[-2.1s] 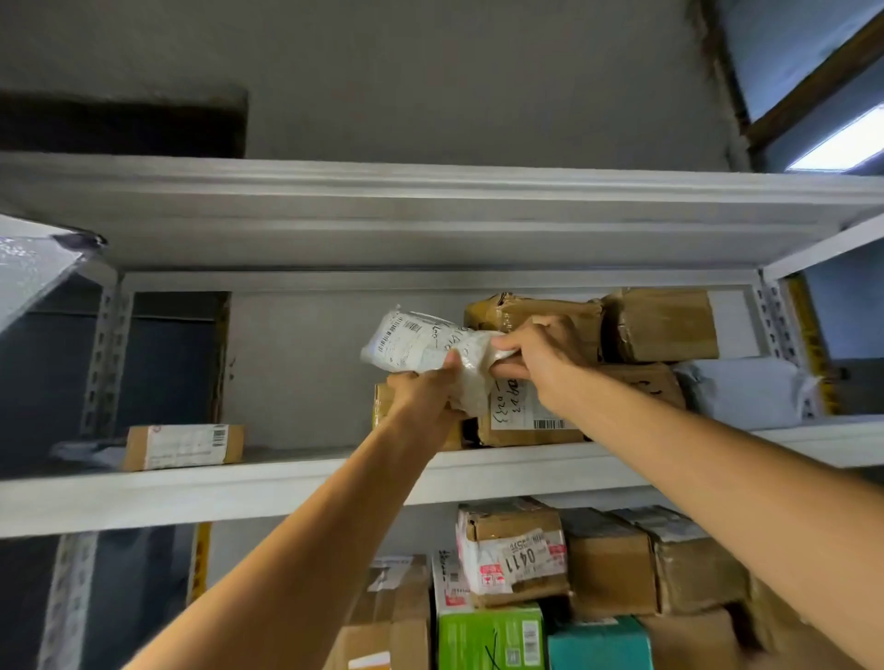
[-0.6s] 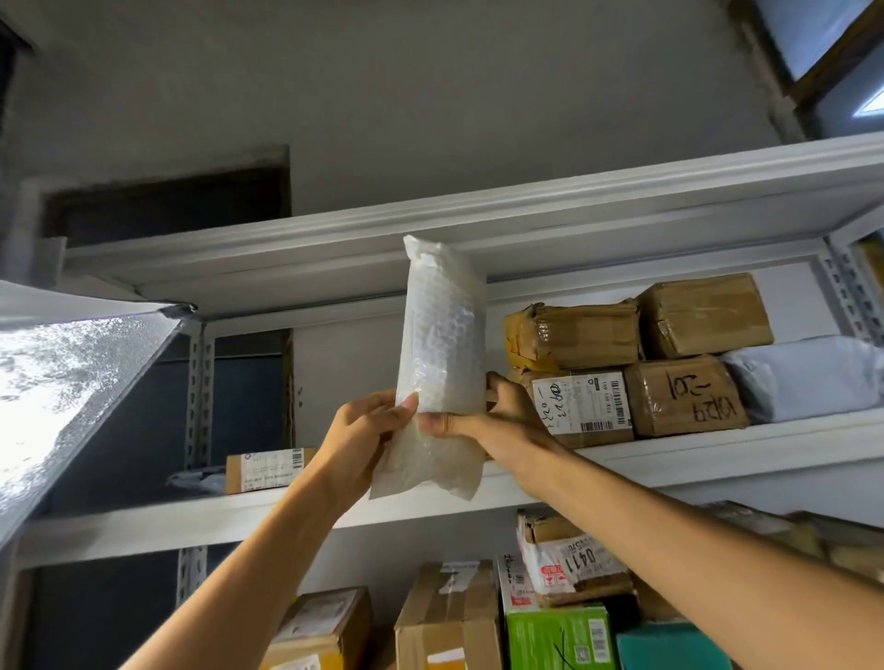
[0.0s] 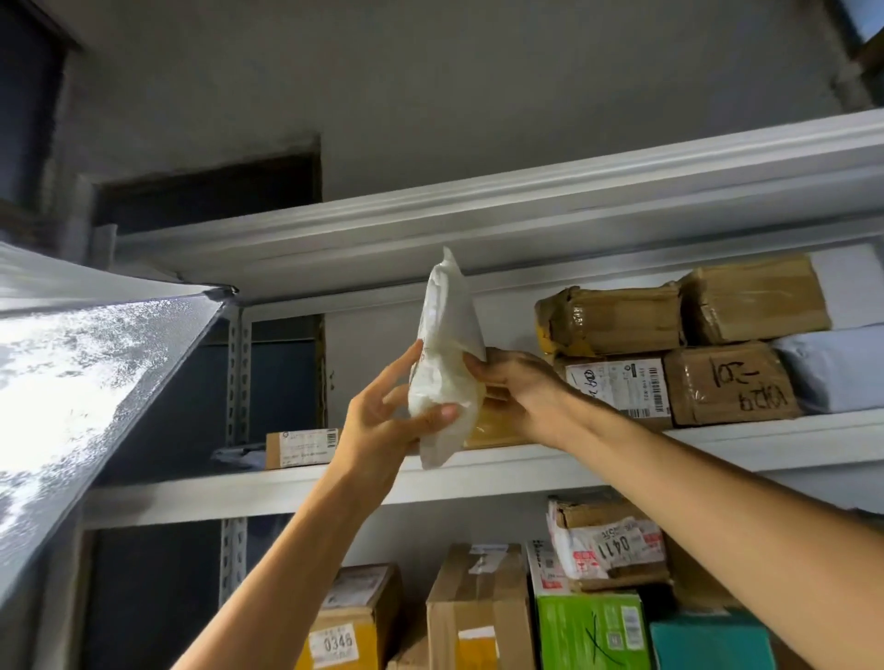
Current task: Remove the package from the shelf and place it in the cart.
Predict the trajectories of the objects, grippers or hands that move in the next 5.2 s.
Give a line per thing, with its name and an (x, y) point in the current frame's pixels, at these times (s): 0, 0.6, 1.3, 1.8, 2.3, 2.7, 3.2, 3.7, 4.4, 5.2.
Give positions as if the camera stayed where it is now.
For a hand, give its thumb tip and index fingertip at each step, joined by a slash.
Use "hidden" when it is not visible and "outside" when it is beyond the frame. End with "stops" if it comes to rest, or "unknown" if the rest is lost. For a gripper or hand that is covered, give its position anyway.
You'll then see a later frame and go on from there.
white bubble mailer: (446, 359) (398, 384) (344, 434) (345, 444) stops
small brown box with glossy tape: (493, 426) (493, 426) (493, 426) (493, 426) (501, 416) (502, 420) (501, 425) (508, 432) (516, 433) (522, 428)
left hand: (455, 415)/(432, 345) (411, 425)/(377, 370) (348, 435)/(342, 423) (446, 408)/(438, 380) (462, 402)/(472, 381) (464, 371)/(464, 378) (469, 417)/(476, 402) (479, 477)/(465, 413) (475, 496)/(456, 401) (493, 465)/(455, 396)
right hand: (459, 362)/(456, 361) (400, 452)/(412, 364) (361, 435)/(363, 432) (498, 388)/(504, 361) (530, 402)/(534, 386) (518, 359)/(537, 362) (504, 396)/(529, 373) (520, 462)/(546, 383) (535, 479)/(557, 398) (547, 426)/(560, 399)

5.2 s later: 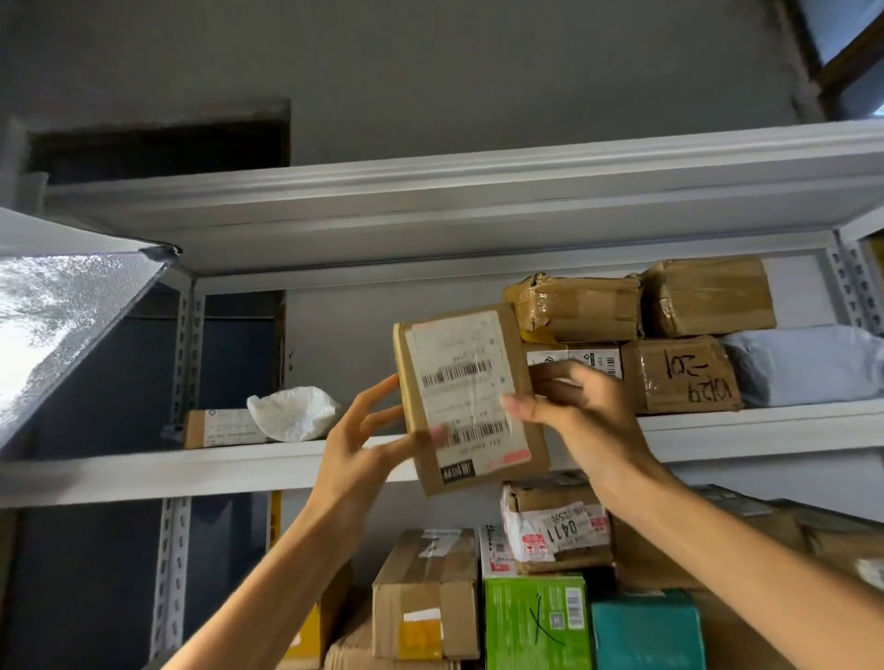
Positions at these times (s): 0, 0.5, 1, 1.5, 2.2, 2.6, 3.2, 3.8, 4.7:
small brown box with glossy tape: (470, 398) (450, 393) (411, 353) (428, 340) (375, 399) (379, 400) stops
worn cardboard box with yellow tape: (573, 308) (573, 308) (573, 308) (573, 308) (573, 308) (573, 308) (577, 307) (570, 312) (569, 336)
left hand: (443, 442)/(411, 374) (390, 369)/(417, 405) (336, 351)/(391, 373) (382, 324)/(383, 342) (341, 423)/(346, 402) (376, 404)/(363, 365) (570, 321)/(533, 274) (553, 290)/(526, 307) (554, 407)/(528, 372)
right hand: (502, 406)/(517, 380) (500, 358)/(489, 364) (454, 403)/(456, 343) (450, 293)/(462, 314) (385, 420)/(414, 401) (410, 396)/(431, 370) (614, 322)/(643, 289) (597, 291)/(630, 292) (621, 406)/(635, 346)

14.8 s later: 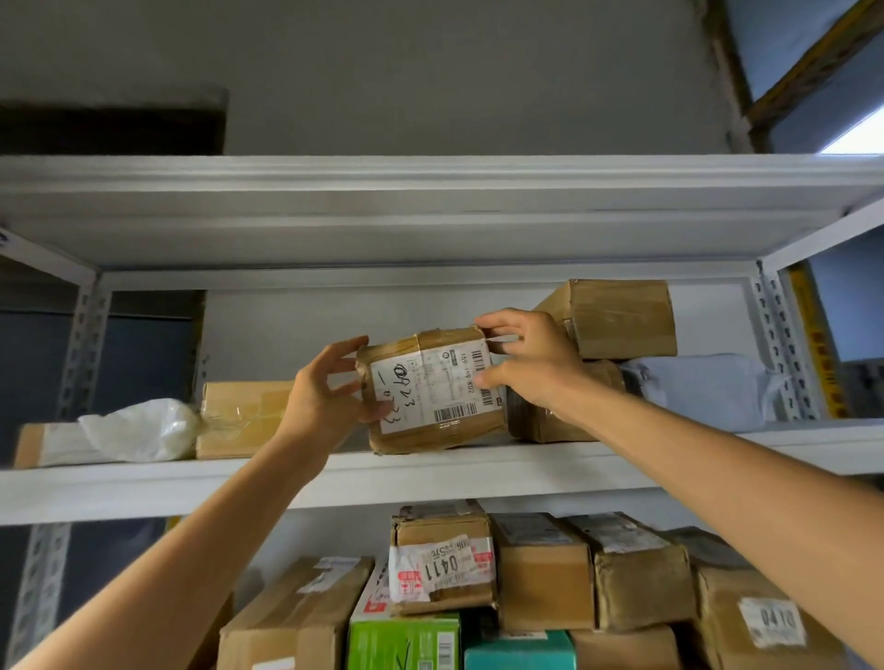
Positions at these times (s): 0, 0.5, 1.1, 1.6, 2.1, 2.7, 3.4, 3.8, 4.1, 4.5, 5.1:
square cardboard box with handwritten label: (432, 391) (442, 395) (450, 405) (426, 365) (441, 344) (476, 342) (415, 365) (380, 386) (369, 392) stops
left hand: (390, 412)/(375, 343) (408, 391)/(393, 362) (402, 440)/(399, 373) (345, 365)/(377, 351) (397, 331)/(393, 283) (409, 336)/(420, 316) (392, 371)/(383, 339) (355, 372)/(333, 351) (342, 381)/(319, 360) (355, 388)/(329, 328) (593, 337)/(545, 312)
right hand: (472, 387)/(475, 320) (473, 426)/(479, 326) (480, 428)/(489, 370) (487, 451)/(470, 292) (511, 354)/(501, 287) (502, 319)/(513, 298) (422, 367)/(446, 329) (410, 393)/(414, 356) (393, 397)/(406, 366) (409, 406)/(439, 358) (678, 336)/(693, 288)

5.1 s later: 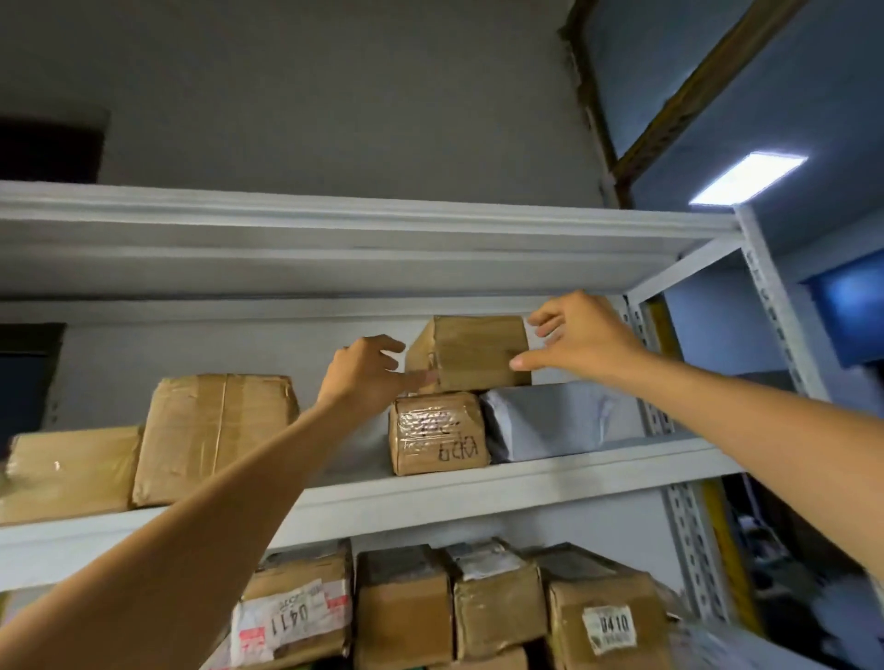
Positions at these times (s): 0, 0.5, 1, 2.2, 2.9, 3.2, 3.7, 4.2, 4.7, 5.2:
rectangular cardboard box with printed labels: (470, 354) (476, 353) (481, 354) (805, 432) hidden hidden hidden hidden hidden hidden
left hand: (439, 372)/(405, 348) (461, 362)/(423, 322) (460, 357)/(425, 328) (802, 574)/(699, 438) unknown
right hand: (506, 370)/(526, 326) (479, 354)/(511, 335) (492, 340)/(527, 321) outside/(874, 418) unknown

